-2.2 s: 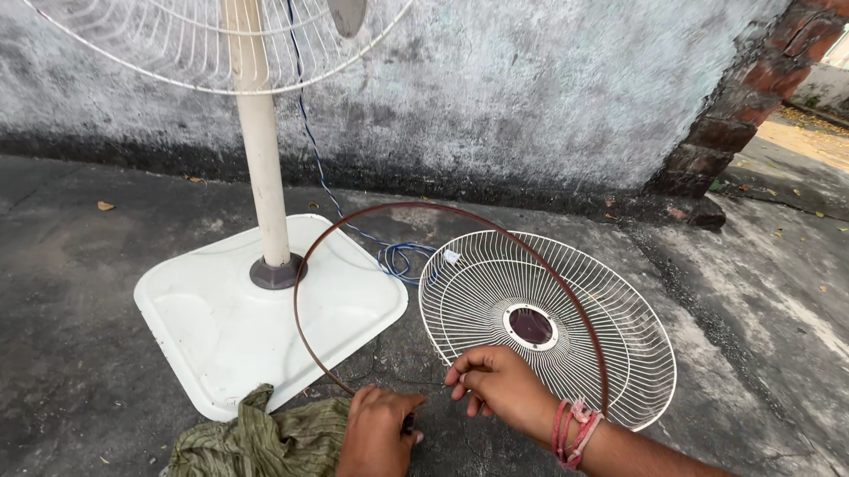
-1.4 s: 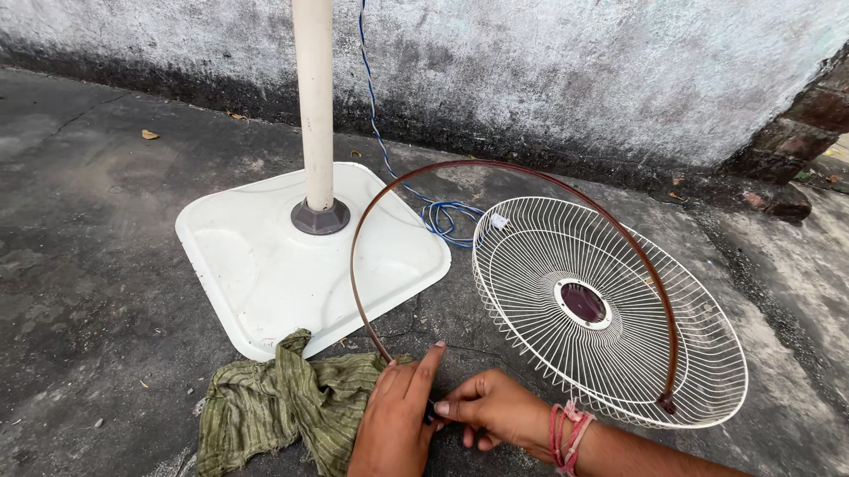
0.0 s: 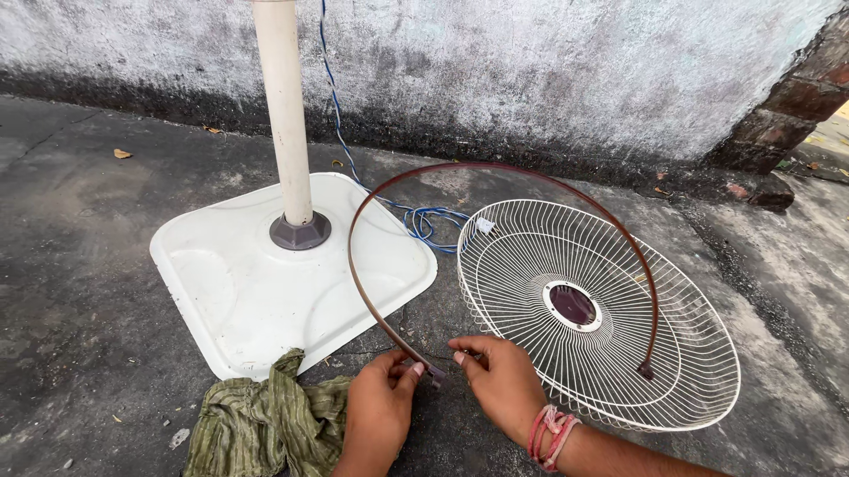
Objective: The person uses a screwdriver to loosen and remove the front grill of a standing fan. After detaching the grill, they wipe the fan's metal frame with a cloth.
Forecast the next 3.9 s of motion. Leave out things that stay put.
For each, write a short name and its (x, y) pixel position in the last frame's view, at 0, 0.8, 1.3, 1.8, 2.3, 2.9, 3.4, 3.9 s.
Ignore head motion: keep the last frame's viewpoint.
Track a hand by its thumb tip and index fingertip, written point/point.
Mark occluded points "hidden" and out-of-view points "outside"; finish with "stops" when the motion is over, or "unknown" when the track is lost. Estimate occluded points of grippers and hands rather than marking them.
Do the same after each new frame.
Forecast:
brown plastic fan rim band: (484, 166) (497, 173) (497, 173) (497, 173) (497, 173) (497, 173) (479, 172) (403, 158)
green striped cloth: (265, 424) (213, 377) (126, 403) (224, 350) (310, 242) (322, 327) (326, 377) (334, 356)
left hand: (419, 368)/(410, 357) (209, 369)/(192, 356) (109, 381)/(98, 366) (176, 305)/(222, 304) (305, 222)/(316, 223) (307, 305)/(294, 319) (313, 363)/(305, 378) (342, 348)/(333, 323)
right hand: (457, 356)/(451, 344) (324, 429)/(303, 425) outside (267, 405)/(259, 338) (326, 251)/(322, 253) (439, 385)/(438, 374) (389, 358)/(389, 363) (385, 293)/(348, 273)

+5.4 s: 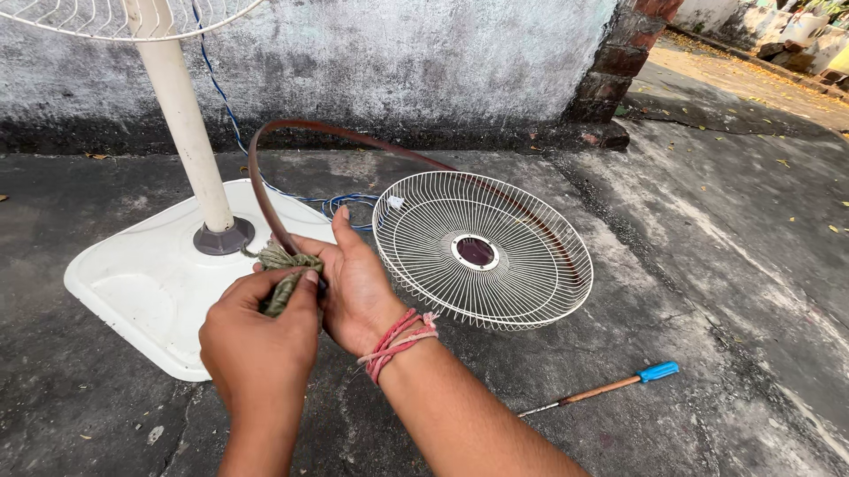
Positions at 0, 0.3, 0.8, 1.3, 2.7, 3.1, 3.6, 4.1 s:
brown plastic fan rim band: (299, 125) (299, 165) (307, 137) (296, 114) (323, 25) (259, 95) (335, 151) (310, 123)
green striped cloth: (285, 276) (286, 258) (285, 231) (291, 298) (306, 298) (252, 247) (288, 154) (251, 133)
left hand: (304, 282)/(294, 276) (304, 256)/(298, 250) (310, 221)/(289, 219) (260, 235)/(282, 239) (263, 263)/(282, 254) (194, 219)/(225, 216) (311, 141)/(317, 139) (262, 130)/(258, 130)
right hand: (344, 212)/(268, 244) (315, 205)/(281, 230) (328, 163)/(268, 196) (297, 187)/(272, 180) (275, 203)/(281, 200) (287, 209)/(290, 208) (339, 154)/(344, 161) (339, 96)/(331, 98)

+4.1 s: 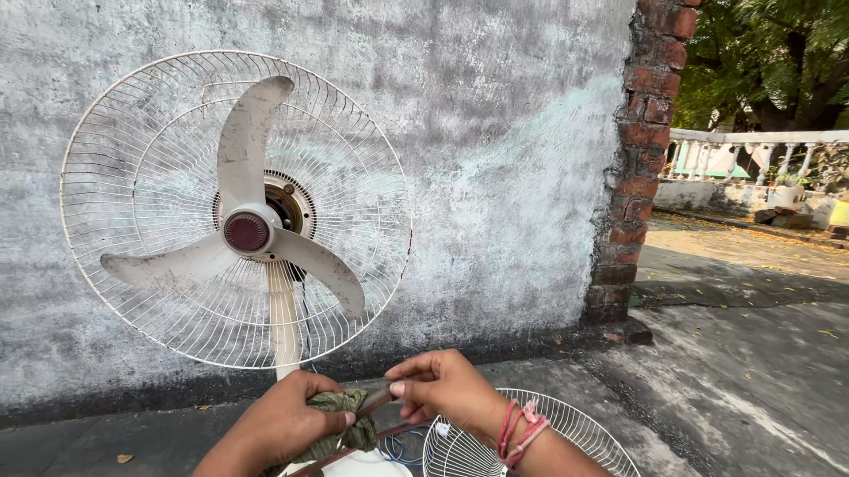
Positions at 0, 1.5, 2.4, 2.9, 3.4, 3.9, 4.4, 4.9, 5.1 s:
brown plastic fan rim band: (377, 399) (340, 462) (426, 354) (414, 370) (423, 374) (424, 400) (308, 434) (418, 381) (422, 377)
green striped cloth: (342, 419) (389, 402) (407, 398) (388, 416) (406, 412) (387, 439) (418, 410) (382, 421) (391, 414)
left hand: (351, 420)/(345, 411) (411, 382)/(395, 378) (416, 374)/(400, 364) (400, 393)/(389, 393) (416, 394)/(398, 385) (402, 420)/(388, 408) (423, 381)/(414, 378) (397, 391)/(389, 389) (416, 393)/(407, 382)
right hand: (397, 388)/(390, 382) (408, 368)/(401, 357) (421, 361)/(416, 349) (432, 352)/(427, 342) (432, 365)/(427, 352) (441, 384)/(435, 367) (434, 387)/(437, 386) (433, 378)/(443, 380) (432, 378)/(441, 379)

